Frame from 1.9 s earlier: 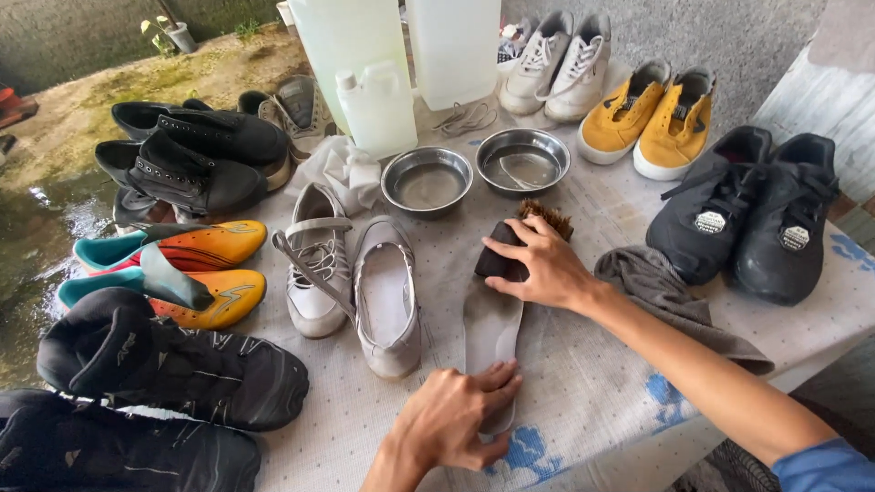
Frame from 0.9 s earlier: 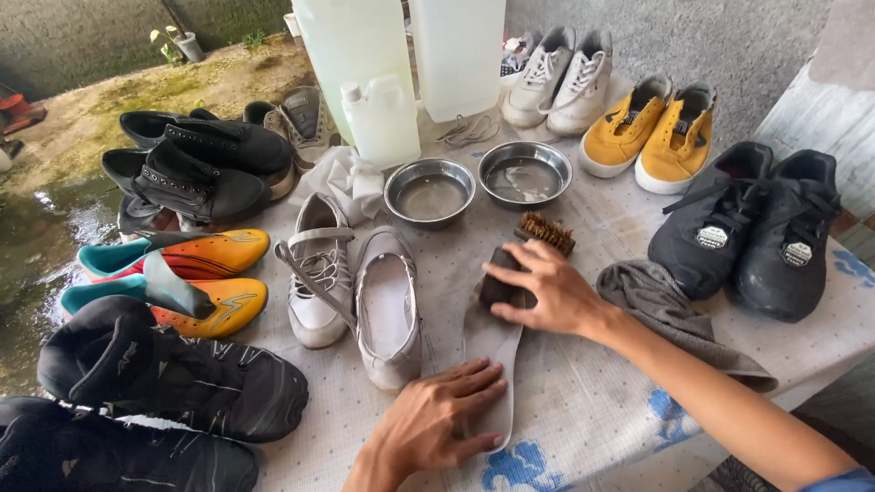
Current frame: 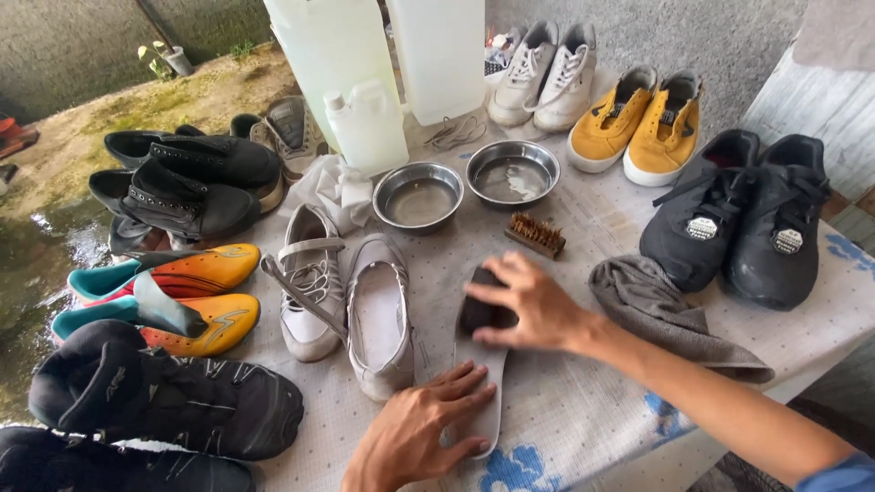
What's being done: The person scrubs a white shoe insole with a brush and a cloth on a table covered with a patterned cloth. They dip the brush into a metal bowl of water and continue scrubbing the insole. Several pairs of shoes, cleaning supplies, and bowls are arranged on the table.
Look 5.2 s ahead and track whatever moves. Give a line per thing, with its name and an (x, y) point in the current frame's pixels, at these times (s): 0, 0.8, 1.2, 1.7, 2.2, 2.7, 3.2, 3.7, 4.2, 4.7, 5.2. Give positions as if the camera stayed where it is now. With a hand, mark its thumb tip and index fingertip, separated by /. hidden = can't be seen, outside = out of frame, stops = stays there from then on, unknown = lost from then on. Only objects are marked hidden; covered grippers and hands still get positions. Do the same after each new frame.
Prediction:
black scrubbing brush: (487, 303) (467, 314) (494, 265) (479, 277) (486, 270) (478, 278) (474, 281) (486, 284) (475, 291) (470, 308) (465, 316)
right hand: (474, 338)/(465, 286) (451, 347)/(449, 294) (476, 292)/(485, 250) (461, 304)/(474, 260) (466, 299)/(477, 251) (459, 307)/(472, 260) (456, 310)/(465, 263) (468, 316)/(472, 266) (454, 325)/(462, 273) (448, 345)/(457, 288) (443, 355)/(452, 297)

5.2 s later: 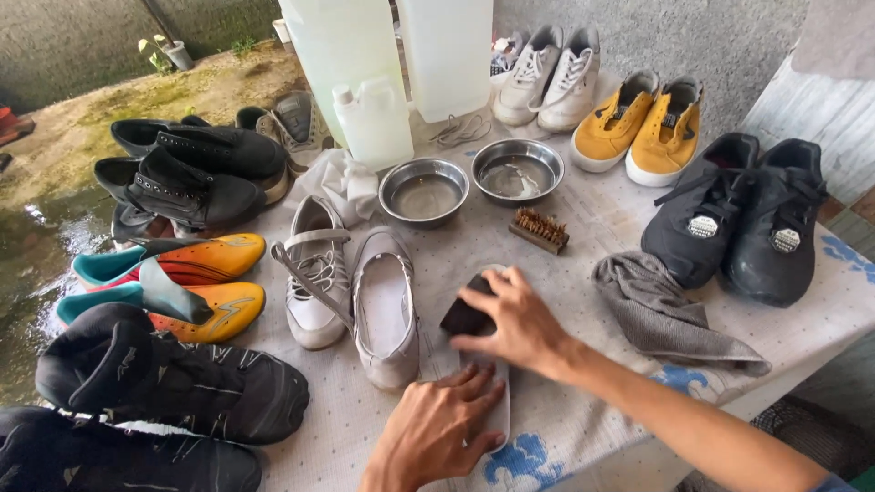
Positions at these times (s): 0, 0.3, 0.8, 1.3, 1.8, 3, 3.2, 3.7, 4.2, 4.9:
black scrubbing brush: (470, 309) (472, 298) (466, 308) (476, 307) (478, 309) (478, 285) (480, 280) (478, 306) (471, 312) (486, 280)
right hand: (448, 346)/(457, 290) (451, 332)/(462, 279) (446, 345)/(455, 289) (462, 344)/(461, 288) (467, 347)/(463, 294) (461, 317)/(462, 268) (460, 311)/(465, 264) (463, 341)/(458, 288) (461, 352)/(451, 299) (468, 312)/(471, 263)

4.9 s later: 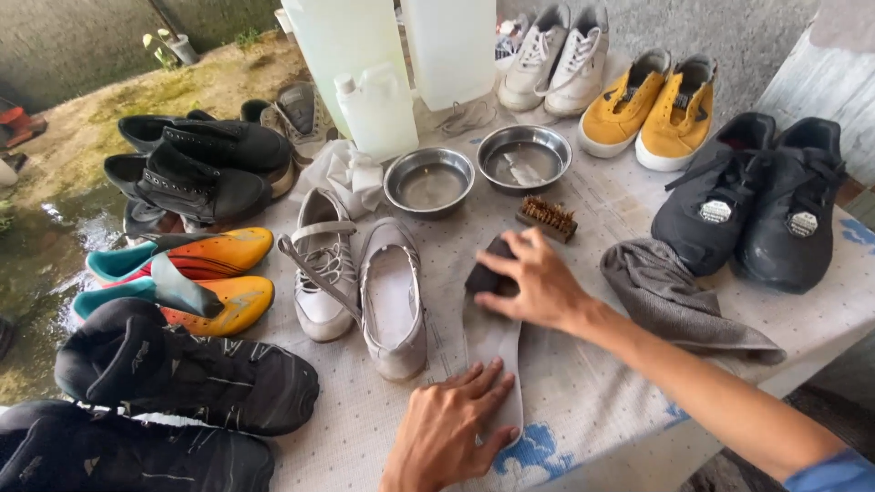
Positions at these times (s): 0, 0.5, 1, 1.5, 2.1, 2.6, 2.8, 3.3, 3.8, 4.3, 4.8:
black scrubbing brush: (492, 271) (510, 265) (513, 270) (515, 258) (480, 302) (482, 290) (484, 275) (486, 275) (478, 302) (475, 313) (484, 278)
right hand: (474, 303)/(476, 254) (498, 301)/(489, 255) (508, 308)/(489, 262) (500, 294)/(499, 244) (465, 345)/(459, 287) (464, 327)/(462, 274) (469, 308)/(468, 259) (469, 308)/(468, 260) (468, 341)/(456, 287) (466, 355)/(457, 300) (471, 318)/(463, 261)

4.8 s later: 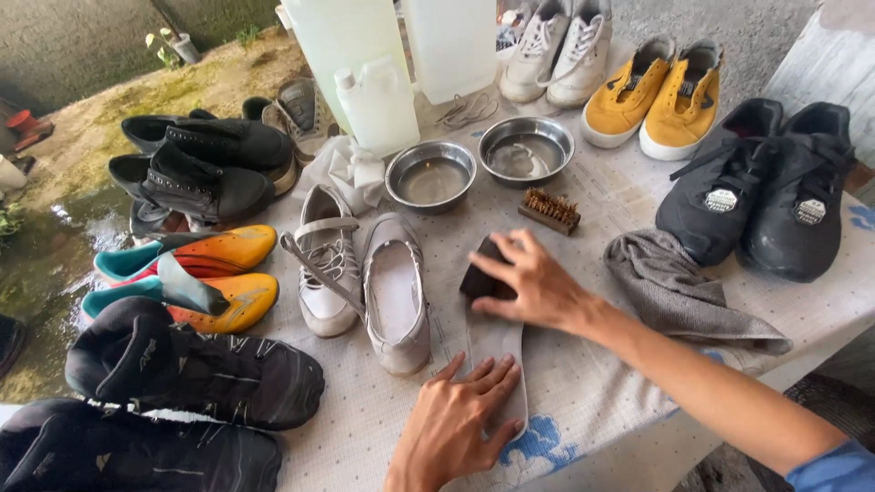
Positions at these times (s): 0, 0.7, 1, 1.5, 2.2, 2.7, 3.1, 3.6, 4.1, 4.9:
black scrubbing brush: (488, 271) (481, 306) (483, 302) (491, 259) (482, 307) (476, 294) (481, 286) (486, 290) (482, 301) (486, 300)
right hand: (475, 311)/(467, 254) (479, 349)/(455, 300) (478, 345)/(455, 295) (476, 293)/(476, 245) (477, 353)/(460, 295) (461, 337)/(450, 278) (467, 326)/(465, 273) (476, 328)/(470, 276) (474, 343)/(462, 287) (481, 341)/(465, 289)

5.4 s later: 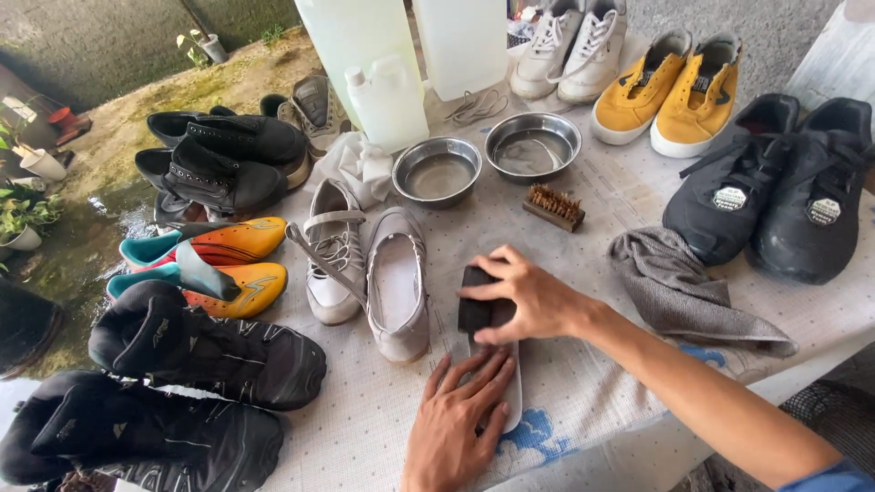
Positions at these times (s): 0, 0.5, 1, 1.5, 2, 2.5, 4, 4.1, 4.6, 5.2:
black scrubbing brush: (484, 301) (483, 274) (499, 255) (508, 269) (517, 277) (522, 278) (512, 282) (520, 246) (523, 254) (526, 286)
right hand: (477, 342)/(461, 291) (464, 309)/(468, 258) (480, 289)/(485, 240) (501, 302)/(482, 261) (515, 318)/(493, 268) (521, 318)/(496, 273) (510, 323)/(489, 274) (506, 280)/(502, 235) (508, 286)/(509, 239) (532, 326)/(504, 285)

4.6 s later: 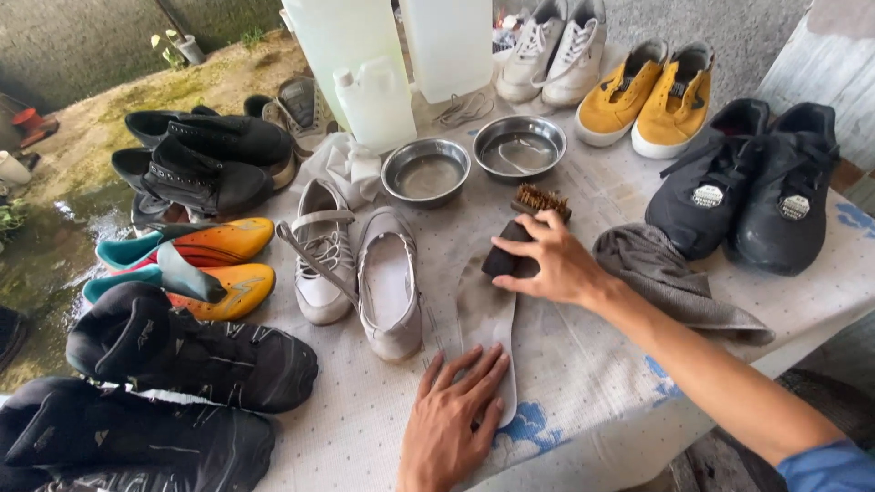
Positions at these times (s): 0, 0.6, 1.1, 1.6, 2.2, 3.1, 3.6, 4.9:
black scrubbing brush: (511, 253) (515, 284) (497, 285) (468, 282) (479, 260) (489, 240) (481, 259) (481, 250)
right hand: (498, 285)/(497, 239) (523, 324)/(494, 284) (496, 324)/(475, 276) (457, 317)/(452, 269) (465, 291)/(463, 247) (469, 266)/(480, 223) (465, 289)/(462, 246) (461, 277)/(465, 235)

